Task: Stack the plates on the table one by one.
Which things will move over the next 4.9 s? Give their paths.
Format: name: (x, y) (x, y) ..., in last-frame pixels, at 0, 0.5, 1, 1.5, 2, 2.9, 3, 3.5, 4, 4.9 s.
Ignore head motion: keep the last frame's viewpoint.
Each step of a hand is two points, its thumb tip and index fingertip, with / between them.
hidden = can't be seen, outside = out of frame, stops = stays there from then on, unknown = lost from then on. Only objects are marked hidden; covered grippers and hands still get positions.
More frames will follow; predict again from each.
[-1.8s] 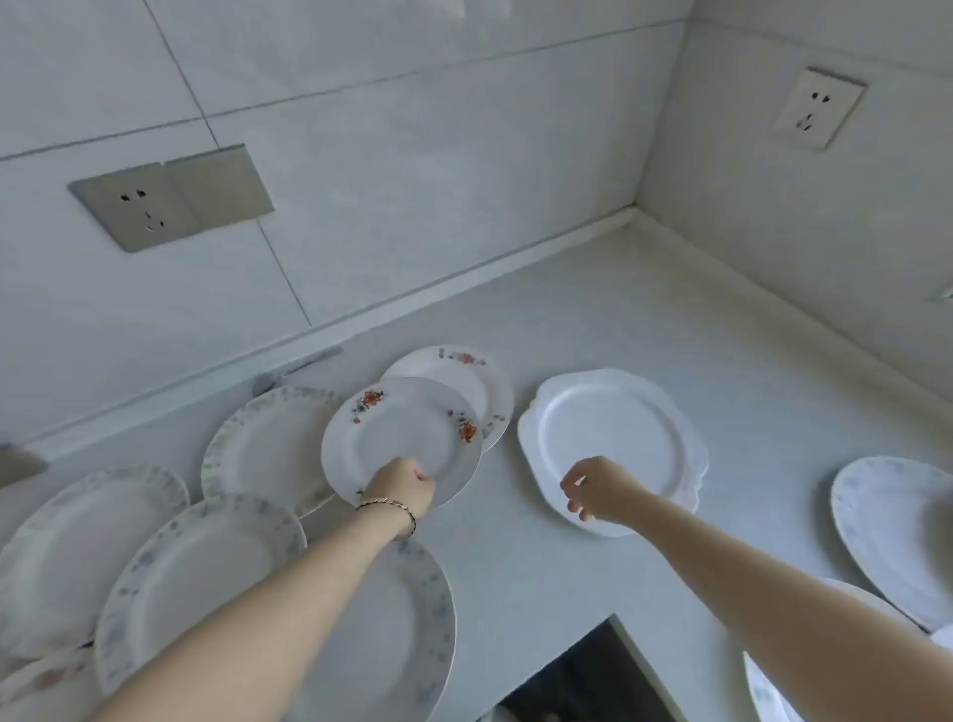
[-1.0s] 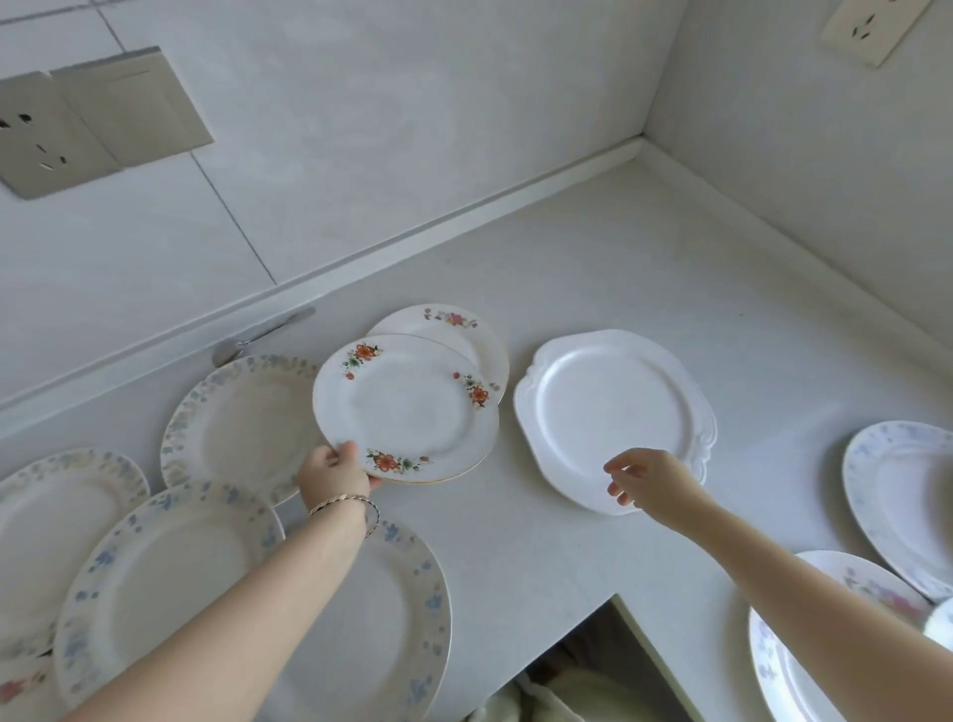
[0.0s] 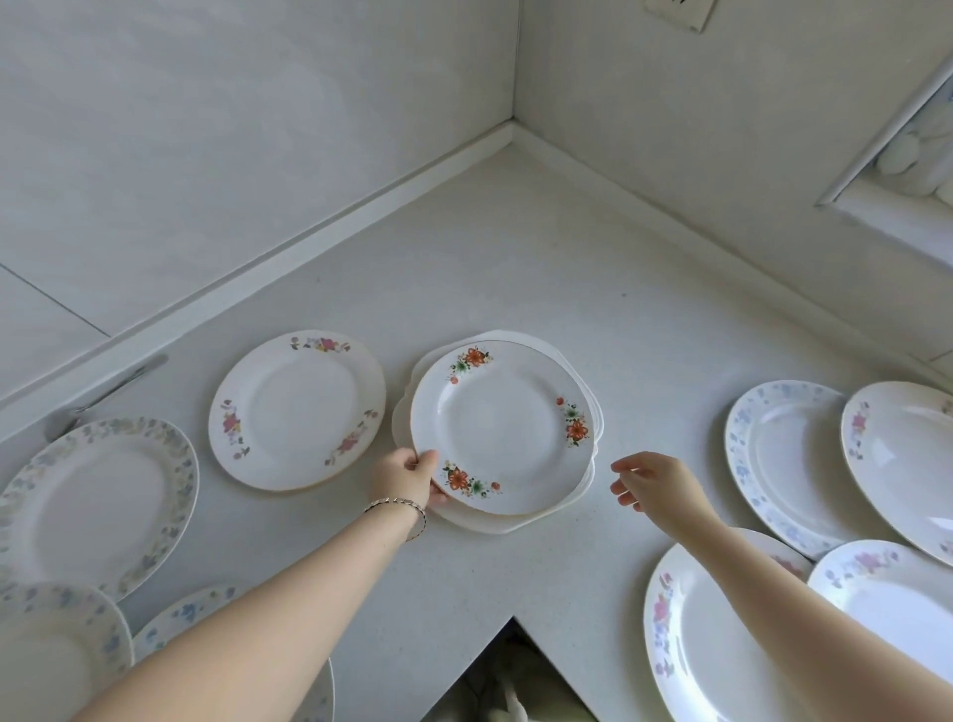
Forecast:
white plate with pink flowers: (298, 409) (298, 409) (286, 404) (396, 390) (509, 423) (504, 423) (504, 423) (504, 423) (504, 423) hidden
white plate with blue floral rim: (37, 670) (37, 670) (37, 670) (37, 670) (37, 670) (37, 670) (37, 670) (37, 670) (49, 706) (495, 422)
left hand: (431, 454)/(431, 473) (414, 443)/(411, 479) (279, 461)/(291, 458) (337, 450)/(335, 447) (458, 471)/(458, 470) (404, 470)/(397, 509) (341, 503)/(334, 532) outside outside (260, 582)/(273, 588)
right hand: (634, 477)/(610, 470) (602, 473)/(580, 471) (589, 472)/(569, 472) (624, 485)/(602, 485) (665, 519)/(641, 517) (571, 488)/(550, 489) (512, 488)/(498, 488) (137, 667)/(169, 639) (124, 659)/(109, 661) (559, 445)/(561, 450)

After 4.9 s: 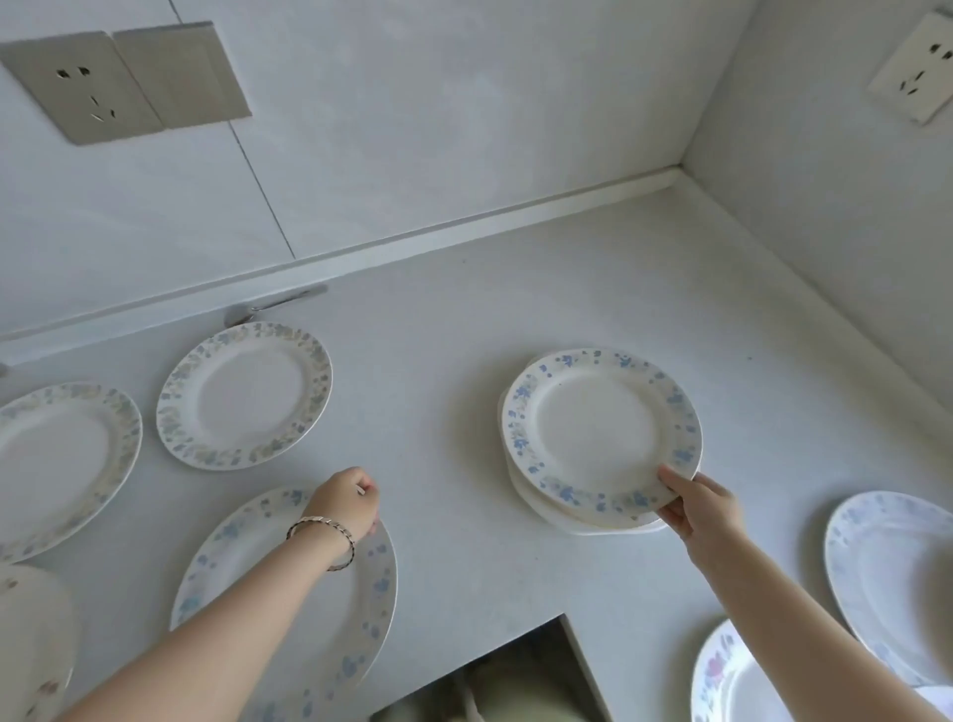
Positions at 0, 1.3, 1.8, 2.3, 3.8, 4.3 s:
white plate with blue floral rim: (286, 603) (286, 603) (297, 587) (563, 416) (601, 433) (601, 433)
left hand: (363, 492)/(374, 500) (266, 521)/(274, 526) (181, 567)/(195, 585) (320, 488)/(324, 505) (288, 493)/(296, 500) (221, 450)/(214, 449)
right hand: (657, 472)/(660, 475) (425, 500)/(436, 484) (377, 518)/(378, 530) (656, 438)/(654, 441) (479, 454)/(468, 464) (403, 446)/(400, 451)

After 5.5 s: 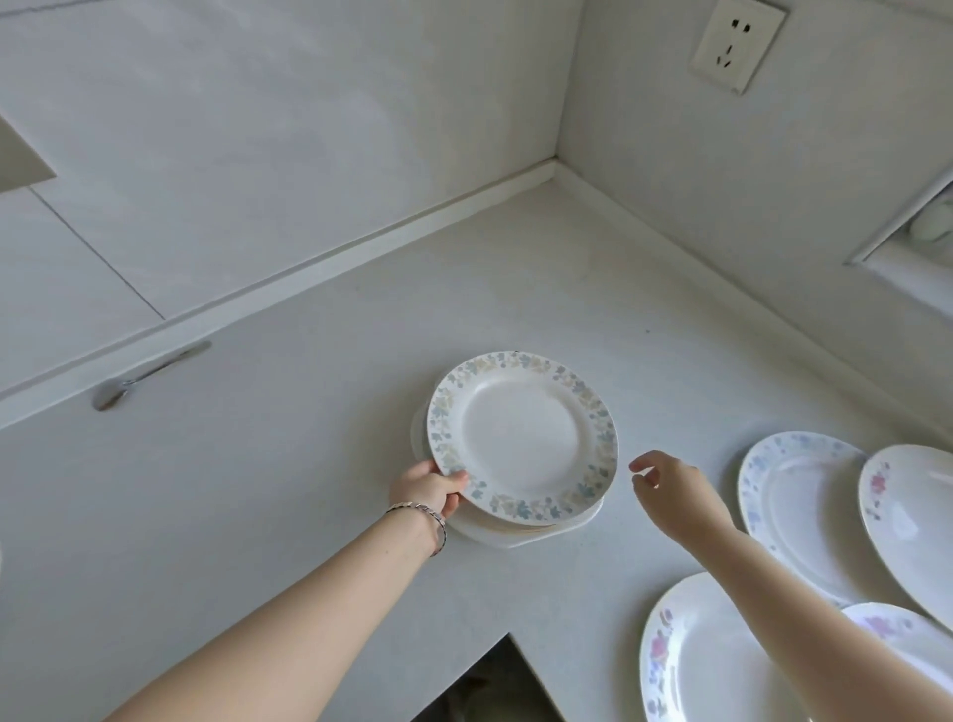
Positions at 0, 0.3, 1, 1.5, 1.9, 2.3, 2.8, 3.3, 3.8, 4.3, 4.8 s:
white plate with pastel patterned rim: outside outside outside outside outside outside (247, 472) (507, 418) (513, 437) (525, 424) (525, 424)
left hand: (464, 484)/(463, 471) (460, 480)/(460, 490) (416, 463)/(408, 490) outside outside outside (141, 537)/(128, 535) (444, 450)/(447, 443) (453, 464)/(454, 477) (415, 476)/(412, 512) outside
right hand: (643, 474)/(629, 465) (641, 454)/(628, 445) (529, 446)/(517, 435) (159, 565)/(167, 569) (55, 603)/(68, 608) (123, 592)/(125, 602) (409, 483)/(396, 493) (637, 446)/(625, 455) (648, 449)/(633, 454) (555, 450)/(547, 451) (202, 577)/(207, 584)

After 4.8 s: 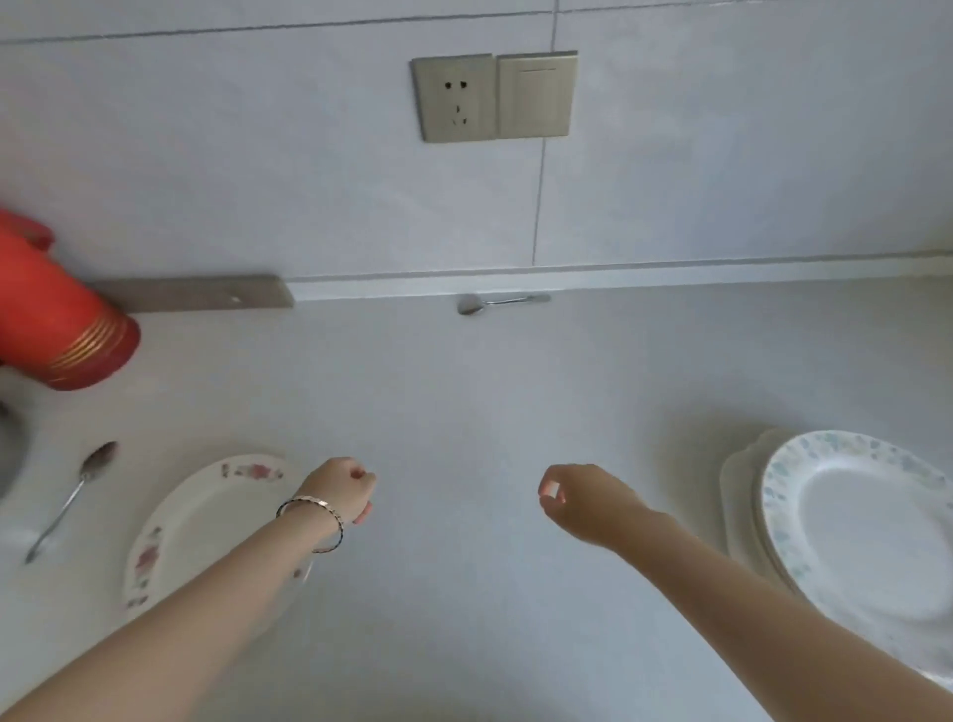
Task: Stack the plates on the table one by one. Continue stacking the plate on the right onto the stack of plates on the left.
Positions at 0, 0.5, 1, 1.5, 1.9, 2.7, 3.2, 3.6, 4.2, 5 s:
white plate with pink flowers: (216, 543) (211, 551) (369, 476) (762, 499) (927, 592) (815, 535) (764, 475) stops
left hand: (362, 479)/(365, 494) (178, 506)/(173, 514) (266, 451)/(263, 465) (557, 465)/(558, 477) (751, 515)/(759, 531) (744, 476)/(748, 491) outside outside outside (758, 506)/(749, 525)
right hand: (546, 492)/(537, 497) (311, 513)/(310, 531) (448, 447)/(439, 458) (924, 583)/(892, 586) outside outside outside outside outside outside

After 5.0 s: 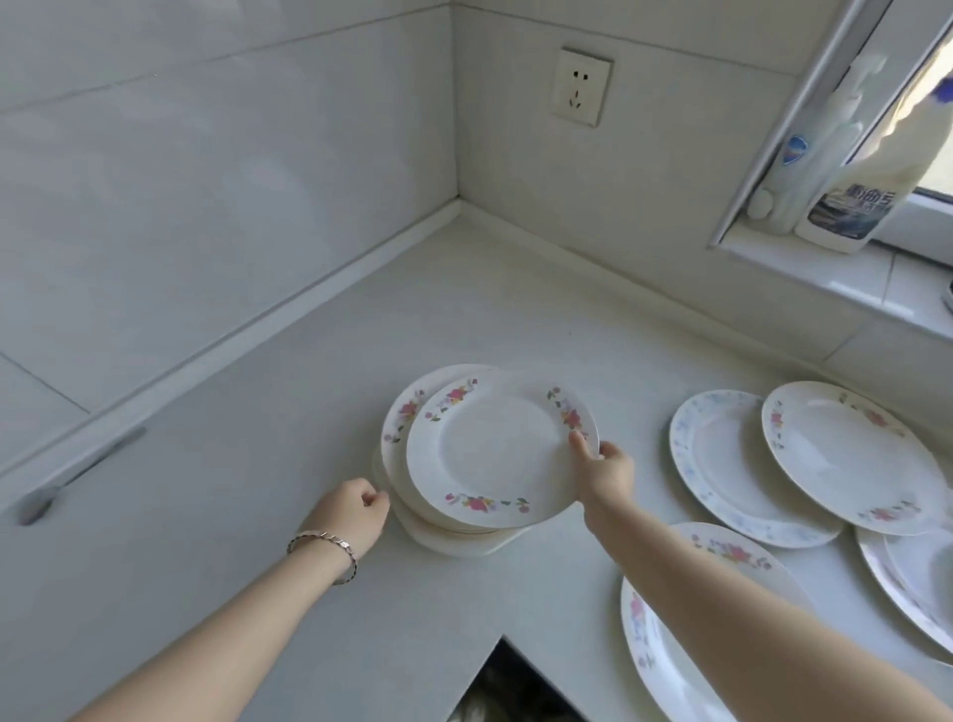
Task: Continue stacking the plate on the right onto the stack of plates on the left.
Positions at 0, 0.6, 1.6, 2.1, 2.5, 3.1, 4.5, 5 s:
white plate with pink flowers: (502, 448) (471, 443) (439, 433) (439, 433) hidden hidden hidden hidden
white plate with pink flowers: (700, 618) (700, 618) (719, 641) (611, 446) (475, 425) (462, 445) (429, 435) (429, 435)
white plate with pink flowers: (853, 456) (853, 456) (853, 456) (853, 456) (853, 456) (853, 456) (852, 457) (614, 396)
left hand: (377, 493)/(376, 515) (388, 491)/(386, 510) (640, 585)/(650, 611) (541, 439)/(545, 462) (417, 447)/(421, 456) (403, 475)/(404, 498) (643, 439)/(644, 453) (413, 431)/(413, 447)
right hand: (574, 434)/(572, 449) (530, 451)/(561, 455) (862, 613)/(847, 615) (783, 538)/(773, 543) (692, 513)/(685, 527) (667, 508)/(661, 511) (853, 520)/(850, 518) (685, 452)/(686, 443)

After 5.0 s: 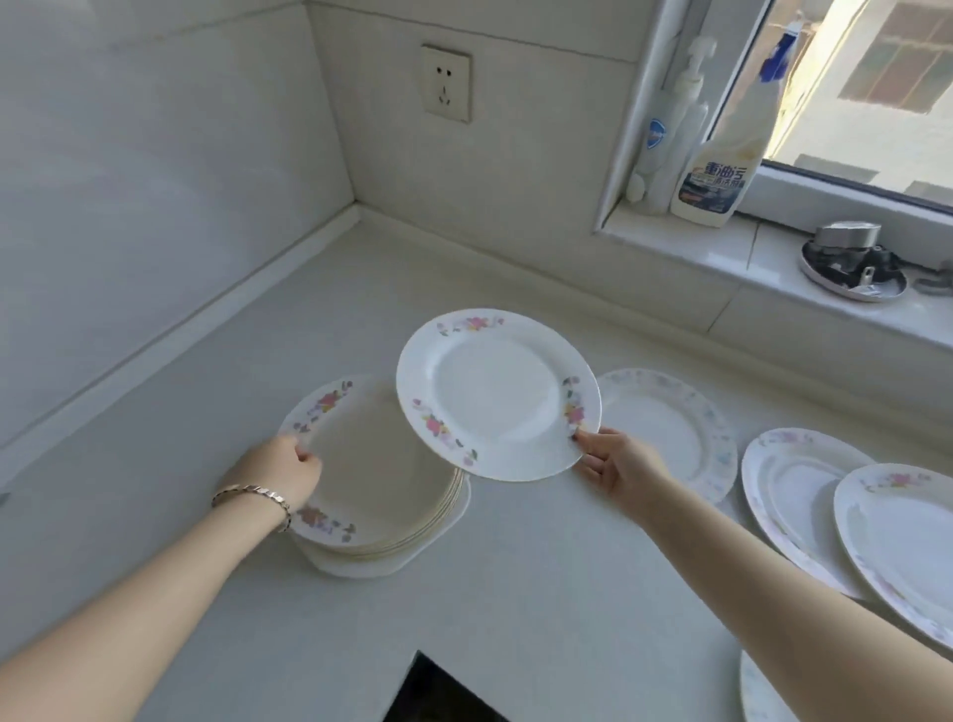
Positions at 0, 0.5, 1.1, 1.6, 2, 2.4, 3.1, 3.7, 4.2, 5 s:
white plate with pink flowers: (497, 395) (379, 457) (364, 454) (364, 454) (364, 454) (364, 454) hidden hidden hidden hidden
white plate with blue floral rim: (663, 433) (663, 433) (663, 433) (655, 440) (551, 419) (403, 434) (353, 452) (359, 444) hidden hidden
left hand: (297, 457)/(295, 475) (216, 514)/(218, 528) (269, 506)/(266, 522) (302, 506)/(300, 519) (273, 510)/(268, 527) (225, 547)/(223, 565) (247, 526)/(243, 545) (574, 494)/(564, 501) (810, 584)/(817, 598) (772, 580)/(787, 598)
right hand: (571, 440)/(568, 432) (452, 473)/(448, 472) (525, 471)/(522, 485) (624, 486)/(624, 481) (579, 478)/(583, 468) (464, 483)/(457, 473) (421, 480)/(433, 521) (706, 599)/(701, 613) outside outside

